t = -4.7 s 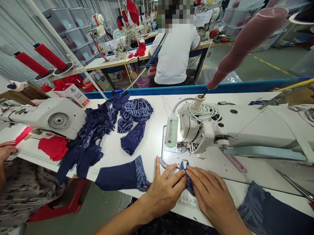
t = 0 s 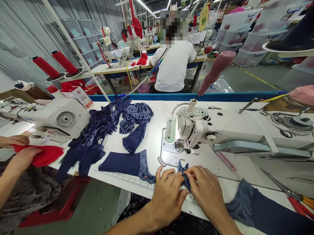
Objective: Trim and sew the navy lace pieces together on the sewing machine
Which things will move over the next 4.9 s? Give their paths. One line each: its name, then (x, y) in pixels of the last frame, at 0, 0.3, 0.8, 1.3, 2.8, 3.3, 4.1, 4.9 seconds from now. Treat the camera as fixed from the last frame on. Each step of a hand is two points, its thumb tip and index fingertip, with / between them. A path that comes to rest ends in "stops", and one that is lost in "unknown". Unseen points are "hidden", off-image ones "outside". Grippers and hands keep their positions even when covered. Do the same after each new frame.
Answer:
left hand: (184, 189)/(187, 180) (180, 176)/(180, 167) (182, 177)/(188, 180) (186, 178)/(184, 186) (179, 171)/(179, 174) (178, 172)/(179, 174) (179, 173)/(180, 176) (179, 175)/(180, 178)
right hand: (187, 171)/(188, 175) (189, 175)/(189, 176) (186, 174)/(190, 181) (185, 177)/(188, 183) (185, 173)/(185, 172) (184, 173)/(185, 173) (182, 173)/(181, 172) (183, 169)/(186, 169)

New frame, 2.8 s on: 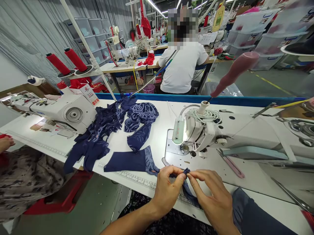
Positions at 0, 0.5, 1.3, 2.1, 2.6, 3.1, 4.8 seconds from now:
right hand: (191, 176)/(191, 174) (190, 175)/(190, 175) (188, 175)/(186, 174) (188, 171)/(191, 172) (208, 168)/(207, 167) (235, 169)/(229, 167) (226, 168)/(231, 171)

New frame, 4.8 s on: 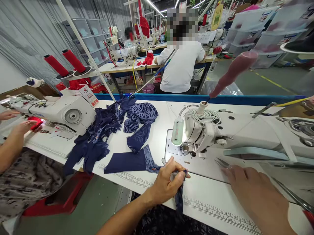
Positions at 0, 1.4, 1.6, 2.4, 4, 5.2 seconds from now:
navy lace bra band with plain wings: (183, 178) (193, 161) (191, 159) (187, 180) (176, 162) (202, 165)
navy lace bra cup: (139, 138) (139, 138) (139, 138) (139, 138) (105, 130) (155, 179)
navy lace bra cup: (132, 121) (132, 121) (132, 121) (132, 121) (83, 127) (106, 161)
pink thread snips: (227, 166) (236, 173) stops
left hand: (183, 173)/(184, 176) (190, 173)/(189, 156) (167, 169)/(168, 159) (183, 170)/(185, 157) (96, 109)/(99, 115) (151, 184)/(157, 166)

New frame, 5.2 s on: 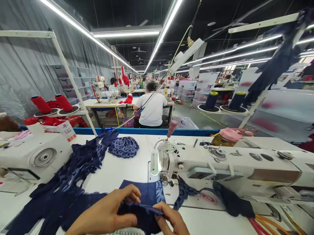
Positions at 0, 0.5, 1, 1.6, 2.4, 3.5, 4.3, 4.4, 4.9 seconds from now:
navy lace bra band with plain wings: (184, 191) (184, 191) (184, 191) (184, 191) (169, 204) (167, 194) (168, 189) (169, 189) (170, 192)
navy lace bra cup: (140, 215) (137, 204) (139, 211) (144, 225) (142, 221) (143, 204) stops
navy lace bra cup: (91, 204) (89, 213) (85, 212) (93, 209) (101, 202) stops
left hand: (137, 220)/(141, 200) (138, 210)/(143, 206) (151, 183)/(149, 183) (158, 192)/(156, 191) (159, 189)/(155, 185) (161, 193)/(162, 184) stops

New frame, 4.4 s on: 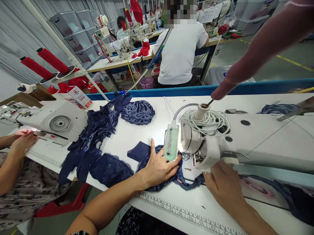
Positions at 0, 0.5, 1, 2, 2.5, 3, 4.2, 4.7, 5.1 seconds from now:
navy lace bra band with plain wings: (192, 184) (193, 186) (191, 189) (221, 182) (221, 177) (224, 178) (208, 214) (188, 208) (189, 209)
navy lace bra cup: (157, 170) (156, 170) (158, 171) (158, 167) (159, 163) (159, 156) (157, 147) stops
navy lace bra cup: (111, 170) (111, 170) (111, 170) (111, 175) (114, 173) (116, 171) (121, 169) stops
pink thread snips: (256, 187) (256, 187) (256, 187) (256, 187) (256, 187) (256, 187) hidden (194, 224) (231, 211)
left hand: (178, 167)/(181, 160) (177, 169)/(181, 162) (178, 173)/(180, 168) (177, 178)/(179, 175) (179, 178)/(181, 171) (176, 168)/(179, 168) (174, 161)/(178, 159) (172, 162)/(179, 158) (171, 161)/(178, 158)
right hand: (206, 166)/(200, 165) (205, 166)/(198, 162) (194, 172)/(190, 168) (184, 194)/(180, 189) (186, 191)/(181, 184) (182, 190)/(180, 174) unknown

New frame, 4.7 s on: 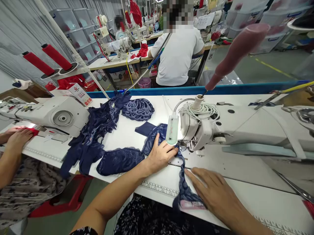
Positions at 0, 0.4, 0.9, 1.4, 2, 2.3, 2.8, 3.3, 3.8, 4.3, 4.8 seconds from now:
navy lace bra band with plain wings: (185, 193) (187, 194) (190, 197) (191, 195) (187, 188) (186, 187) (185, 182) (183, 181) (184, 182) (182, 179) (180, 172)
navy lace bra cup: (158, 140) (158, 142) (161, 143) (162, 144) (163, 142) (163, 143) (162, 139) (163, 145) (165, 145) (163, 143) (161, 137)
navy lace bra cup: (120, 161) (120, 161) (120, 161) (120, 161) (120, 161) (120, 161) (120, 161) (130, 161) (132, 159) (132, 159) (132, 154)
pink thread snips: (191, 204) (221, 190) (267, 167) stops
left hand: (171, 153)/(178, 150) (171, 153)/(177, 150) (171, 154)/(175, 156) (175, 158)/(176, 159) (175, 153)/(175, 156) (175, 157)/(176, 160) (175, 152)/(177, 154) (174, 162)/(173, 164) (177, 161)/(179, 159) (176, 164)/(181, 158) (172, 157)/(179, 155)

